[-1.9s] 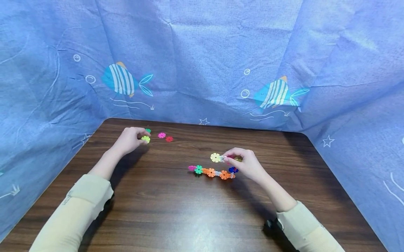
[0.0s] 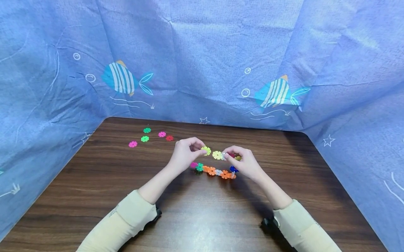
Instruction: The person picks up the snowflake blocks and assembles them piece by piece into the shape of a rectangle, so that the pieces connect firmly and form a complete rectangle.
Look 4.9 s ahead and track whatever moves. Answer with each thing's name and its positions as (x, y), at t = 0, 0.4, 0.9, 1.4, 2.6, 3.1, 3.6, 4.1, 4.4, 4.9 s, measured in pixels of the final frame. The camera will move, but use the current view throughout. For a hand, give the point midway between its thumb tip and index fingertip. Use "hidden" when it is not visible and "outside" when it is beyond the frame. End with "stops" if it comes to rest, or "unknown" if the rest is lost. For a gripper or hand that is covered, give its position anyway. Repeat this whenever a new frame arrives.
yellow-green snowflake block: (206, 150) (209, 153) (210, 154) (210, 154) (210, 156) (211, 157) (210, 157) (211, 156) (213, 155) (217, 154)
left hand: (206, 150) (208, 153) (208, 154) (209, 154) (210, 156) (211, 158) (210, 158) (204, 154) (191, 150) (167, 142)
right hand: (224, 155) (220, 158) (222, 155) (222, 156) (219, 161) (220, 162) (218, 162) (219, 160) (221, 159) (225, 159)

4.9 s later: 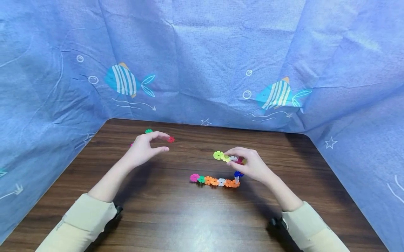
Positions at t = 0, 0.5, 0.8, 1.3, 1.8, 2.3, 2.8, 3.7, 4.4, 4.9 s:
pink snowflake block: (135, 146) (135, 146) (135, 146) (134, 146) (135, 147) (137, 147) (147, 143) (186, 147) (203, 154) (207, 156)
left hand: (168, 144) (147, 136) (140, 138) (136, 145) (135, 147) (138, 148) (148, 142) (186, 145) (203, 150) (207, 153)

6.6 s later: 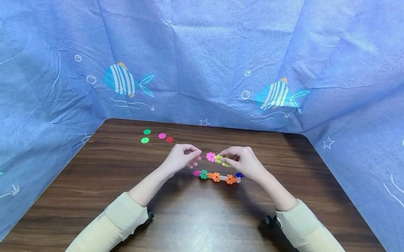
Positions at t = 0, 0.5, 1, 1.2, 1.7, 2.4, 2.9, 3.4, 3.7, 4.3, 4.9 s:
red snowflake block: (169, 140) (169, 140) (169, 140) (169, 140) (169, 140) (170, 145) (171, 148) (171, 146) (173, 146) (179, 142) (194, 144)
left hand: (201, 153) (180, 144) (170, 137) (169, 138) (169, 140) (168, 145) (170, 149) (170, 149) (172, 147) (179, 140) (194, 141)

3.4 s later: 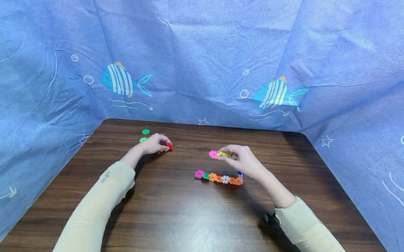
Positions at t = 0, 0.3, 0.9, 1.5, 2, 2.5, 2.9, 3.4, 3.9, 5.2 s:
multicolored snowflake block assembly: (241, 174) (240, 174) (240, 174) (239, 175) (239, 175) (238, 176) (238, 176) (238, 176) (242, 179) (229, 198)
yellow-green snowflake block: (220, 155) (220, 155) (220, 155) (219, 155) (220, 154) (219, 154) (219, 156) (219, 154) (223, 155) (226, 163)
pink snowflake block: (213, 154) (213, 154) (213, 155) (212, 154) (213, 153) (212, 155) (212, 157) (212, 155) (215, 154) (222, 156)
red snowflake block: (170, 146) (171, 146) (178, 141) (192, 143) (203, 150) (205, 152) (206, 154) (206, 151) (209, 151) (219, 151)
left hand: (169, 149) (171, 147) (178, 140) (193, 140) (203, 148) (205, 151) (207, 152) (206, 149) (185, 141) (146, 138)
right hand: (219, 157) (219, 157) (218, 157) (216, 156) (217, 156) (216, 157) (216, 159) (215, 158) (220, 156) (226, 161)

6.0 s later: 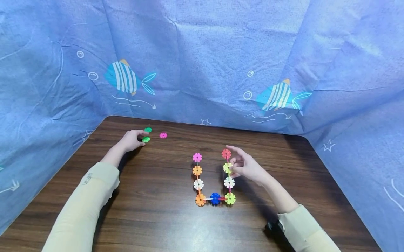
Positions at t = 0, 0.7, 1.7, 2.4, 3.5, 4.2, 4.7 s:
multicolored snowflake block assembly: (215, 199) (211, 199) (208, 196) (207, 189) (205, 184) (205, 180) (205, 180)
light green snowflake block: (146, 139) (145, 143) (164, 130) (196, 138) (219, 151) (220, 155) (220, 157)
left hand: (145, 139) (145, 142) (163, 127) (192, 135) (215, 148) (217, 151) (217, 152)
right hand: (230, 159) (229, 160) (228, 153) (228, 149) (226, 151) (226, 155) (225, 156)

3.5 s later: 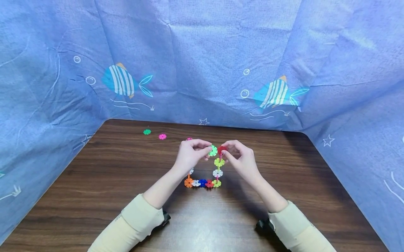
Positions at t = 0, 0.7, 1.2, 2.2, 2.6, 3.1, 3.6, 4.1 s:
multicolored snowflake block assembly: (203, 183) (203, 180) (203, 180) (208, 181) (210, 181) stops
yellow-green snowflake block: (219, 162) (219, 162) (219, 163) (227, 164) stops
pink snowflake block: (221, 157) (221, 159) (220, 159) (228, 157) (230, 157) stops
red snowflake block: (222, 150) (222, 154) (222, 154) (230, 151) (232, 150) (235, 149) (234, 148) (232, 148)
light green snowflake block: (213, 150) (215, 154) (214, 156) (221, 152) stops
left hand: (212, 148) (214, 151) (215, 152) (198, 142) (183, 131) (169, 131) (162, 138) (163, 141)
right hand: (223, 150) (223, 154) (222, 155) (230, 153) (232, 152) stops

